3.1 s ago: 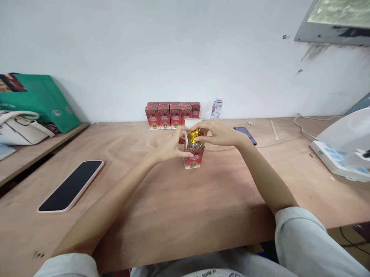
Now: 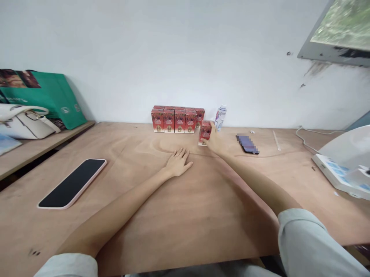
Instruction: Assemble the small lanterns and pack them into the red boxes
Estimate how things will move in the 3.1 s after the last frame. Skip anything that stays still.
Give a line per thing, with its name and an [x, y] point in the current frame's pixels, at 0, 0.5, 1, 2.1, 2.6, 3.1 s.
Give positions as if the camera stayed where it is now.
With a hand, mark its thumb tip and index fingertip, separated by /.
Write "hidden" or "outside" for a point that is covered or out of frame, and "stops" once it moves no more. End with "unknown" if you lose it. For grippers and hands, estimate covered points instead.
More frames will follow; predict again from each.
red lantern box: [205, 134] [201, 123] stops
right hand: [203, 139]/[210, 122] [198, 131]/[200, 127] [199, 130]/[206, 122] [201, 132]/[203, 126] [201, 136]/[203, 133] [203, 136]/[203, 135]

